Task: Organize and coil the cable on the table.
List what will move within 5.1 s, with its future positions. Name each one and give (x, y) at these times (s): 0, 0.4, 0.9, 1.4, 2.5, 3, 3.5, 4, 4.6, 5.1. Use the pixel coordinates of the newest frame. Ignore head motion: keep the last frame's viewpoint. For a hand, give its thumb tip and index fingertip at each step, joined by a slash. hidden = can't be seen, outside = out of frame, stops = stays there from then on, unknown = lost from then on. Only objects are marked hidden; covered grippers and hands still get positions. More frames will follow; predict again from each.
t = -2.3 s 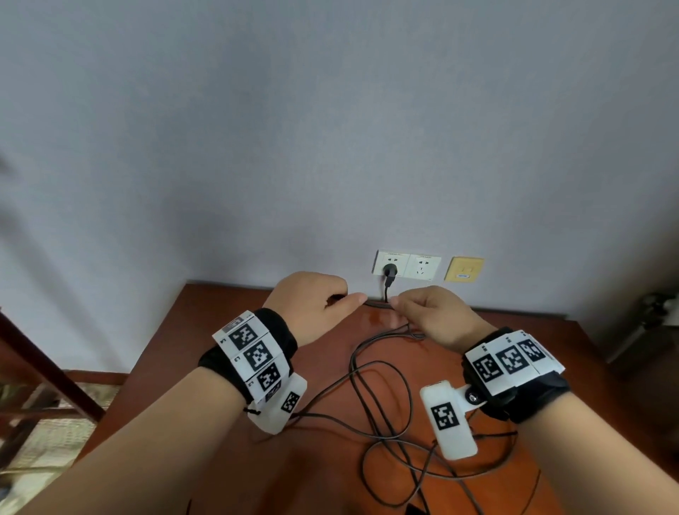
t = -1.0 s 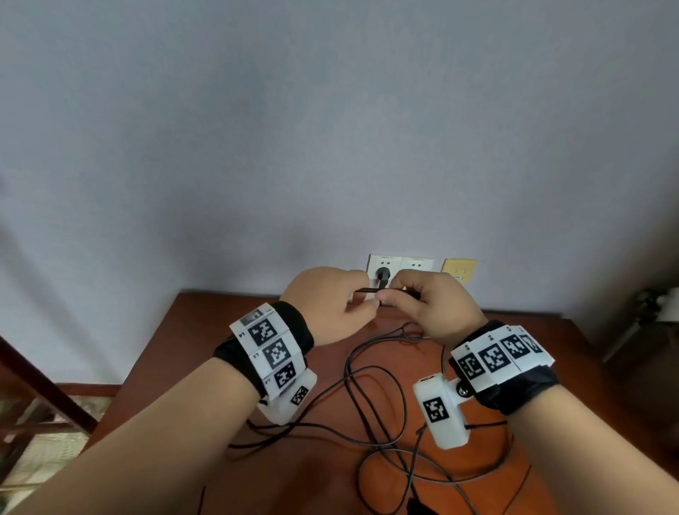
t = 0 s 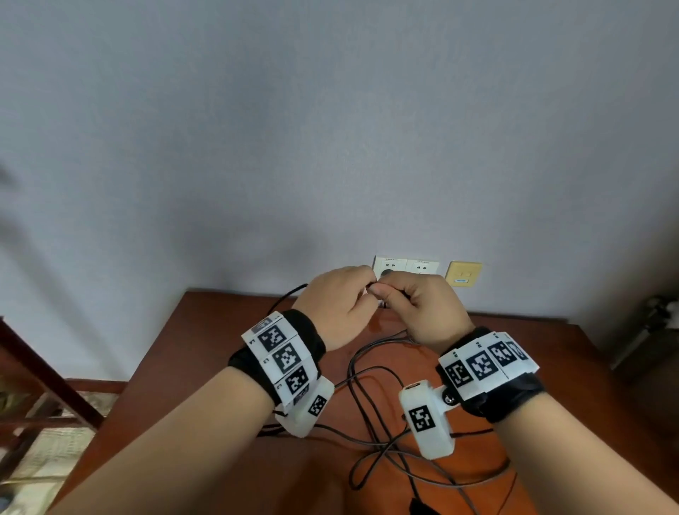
black cable: (370, 287) (384, 287) (367, 284) (368, 292) (370, 297) (364, 294) (372, 306) (389, 303) (364, 302) (362, 292)
left hand: (371, 293)/(365, 299) (367, 279)/(346, 300) (323, 271)/(314, 291) (365, 285)/(359, 291) (354, 300)/(335, 250) (371, 313)/(359, 292) (361, 282)/(360, 298) (366, 266)/(371, 240) (325, 269)/(349, 265) (336, 254)/(349, 240)
right hand: (373, 282)/(368, 298) (406, 292)/(396, 305) (414, 298)/(409, 313) (367, 292)/(367, 304) (385, 302)/(374, 312) (370, 283)/(355, 282) (375, 299)/(379, 284) (370, 292)/(382, 284) (431, 255)/(442, 277) (391, 271)/(391, 246)

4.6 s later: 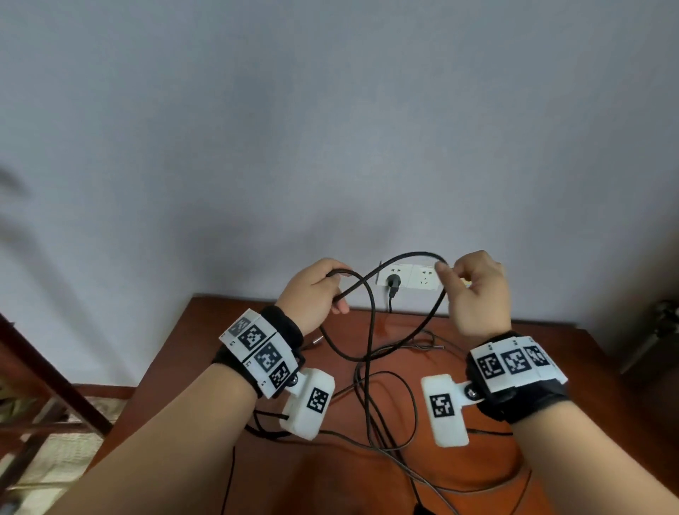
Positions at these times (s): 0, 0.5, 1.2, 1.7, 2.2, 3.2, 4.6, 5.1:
black cable: (372, 308) (370, 298) (357, 314) (360, 306) (375, 319) (344, 319) (354, 313) (377, 323)
left hand: (334, 276)/(357, 272) (344, 261)/(356, 246) (338, 273)/(346, 295) (354, 273)/(360, 281) (359, 263)/(375, 291) (329, 269)/(338, 283) (336, 274)/(335, 296) (371, 307)/(390, 322)
right hand: (439, 261)/(450, 283) (400, 277)/(399, 253) (432, 247)/(430, 271) (429, 266)/(447, 228) (362, 281)/(372, 282) (470, 258)/(461, 237) (510, 247)/(518, 265) (513, 231)/(516, 249)

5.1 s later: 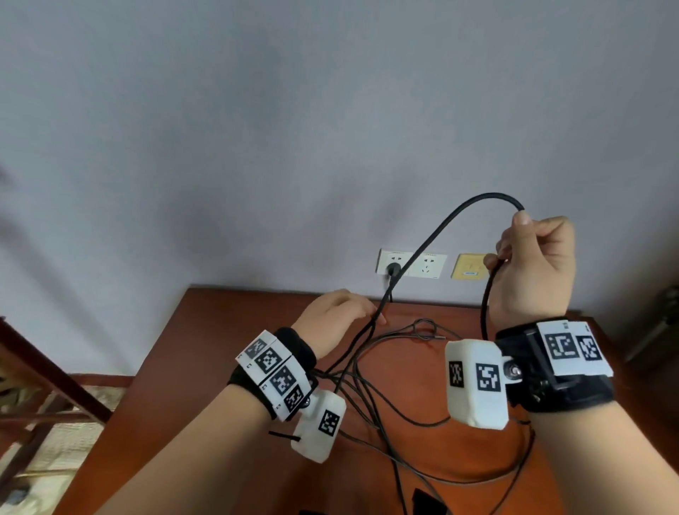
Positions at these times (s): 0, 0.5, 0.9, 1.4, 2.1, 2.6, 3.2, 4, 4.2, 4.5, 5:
black cable: (375, 319) (378, 325) (369, 329) (367, 296) (352, 310) (370, 312) (338, 292) (368, 306) (363, 311) (344, 315) (367, 307)
left hand: (368, 301)/(388, 317) (392, 306)/(384, 318) (383, 302)/(381, 312) (360, 306)/(353, 312) (356, 287)/(344, 298) (383, 287)/(370, 288) (352, 336)/(353, 309) (375, 280)/(367, 291) (367, 274)/(362, 302) (345, 282)/(343, 306) (364, 268)/(350, 299)
right hand: (523, 218)/(527, 238) (428, 283)/(405, 254) (398, 291)/(385, 286) (490, 234)/(472, 235) (482, 270)/(503, 216) (383, 278)/(376, 282) (453, 213)/(436, 215) (378, 290)/(360, 270) (390, 279)/(380, 279) (439, 246)/(425, 252) (397, 282)/(382, 239)

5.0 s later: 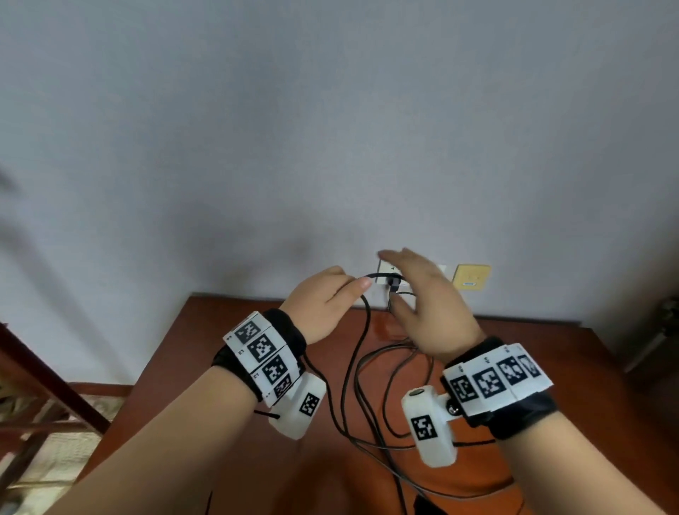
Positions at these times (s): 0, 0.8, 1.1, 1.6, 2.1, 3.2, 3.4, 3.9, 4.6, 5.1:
black cable: (367, 316) (322, 325) (332, 330) (345, 264) (380, 308) (379, 352) (368, 259) (366, 274) (372, 301) (370, 296)
left hand: (364, 278)/(351, 308) (302, 287)/(315, 282) (325, 296)/(306, 313) (365, 286)/(367, 306) (347, 256)/(356, 270) (379, 283)/(373, 295) (339, 242)/(331, 263) (343, 266)/(350, 281) (366, 295)/(328, 310) (344, 296)/(326, 314)
right hand: (397, 292)/(382, 250) (475, 237)/(457, 243) (437, 229)/(433, 231) (317, 230)/(312, 232) (353, 258)/(343, 273) (377, 281)/(383, 296) (400, 273)/(396, 296) (386, 274)/(384, 293) (379, 294)/(393, 320) (407, 296)/(397, 297)

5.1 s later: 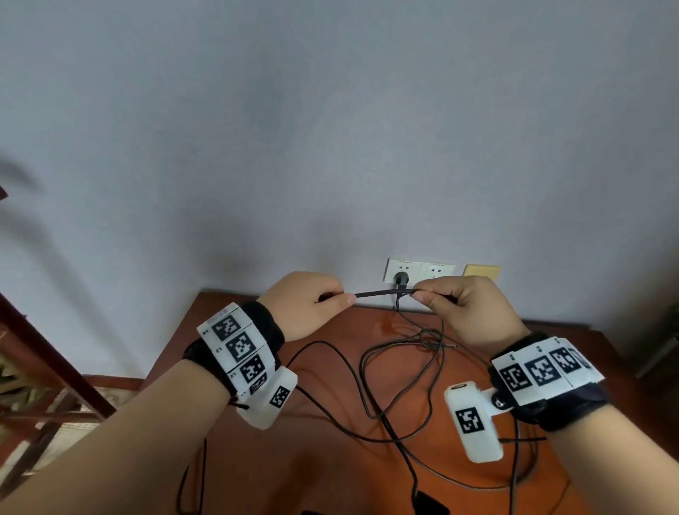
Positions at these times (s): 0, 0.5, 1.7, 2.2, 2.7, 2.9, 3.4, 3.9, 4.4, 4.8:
black cable: (380, 293) (376, 301) (387, 308) (388, 308) (368, 302) (383, 304) (382, 306) (371, 306) (388, 311) (388, 308)
left hand: (354, 292)/(336, 310) (390, 310)/(377, 314) (381, 295)/(372, 317) (379, 300)/(351, 321) (340, 286)/(332, 296) (380, 293)/(364, 317) (381, 297)/(349, 325) (348, 292)/(306, 315) (385, 294)/(364, 320) (380, 307)/(342, 324)
right hand: (417, 294)/(406, 294) (381, 300)/(388, 314) (383, 308)/(380, 321) (405, 309)/(403, 320) (402, 303)/(398, 311) (382, 301)/(381, 317) (373, 304)/(382, 321) (398, 311)/(397, 324) (381, 306)/(385, 327) (392, 313)/(384, 318)

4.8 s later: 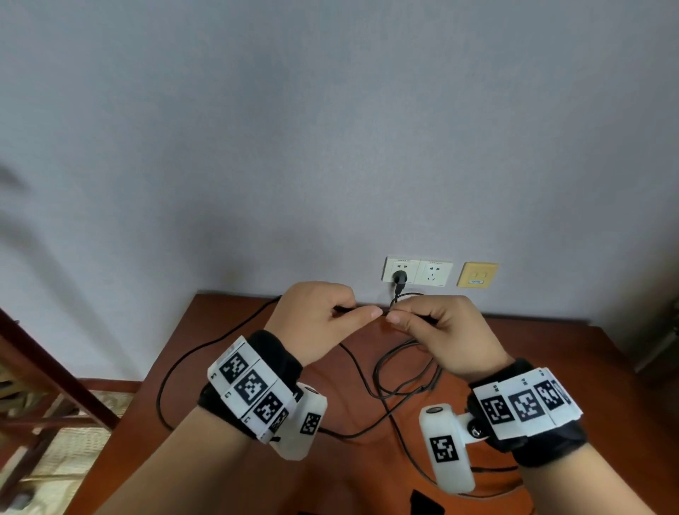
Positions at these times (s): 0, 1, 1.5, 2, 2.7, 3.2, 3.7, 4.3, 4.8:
black cable: (386, 311) (386, 318) (387, 326) (377, 317) (394, 322) (379, 316) (379, 321) (384, 312) (376, 307)
left hand: (378, 310)/(340, 328) (382, 315)/(362, 334) (380, 316)/(336, 336) (335, 307)/(319, 320) (388, 320)/(366, 338) (343, 307)/(310, 327) (368, 307)/(364, 332) (359, 307)/(318, 327) (347, 297)/(352, 306)
right hand: (391, 315)/(383, 321) (382, 323)/(373, 325) (394, 328)/(377, 327) (421, 321)/(411, 318) (401, 325)/(385, 320) (419, 322)/(408, 320) (392, 322)/(382, 322) (410, 318)/(402, 322) (405, 309)/(405, 322)

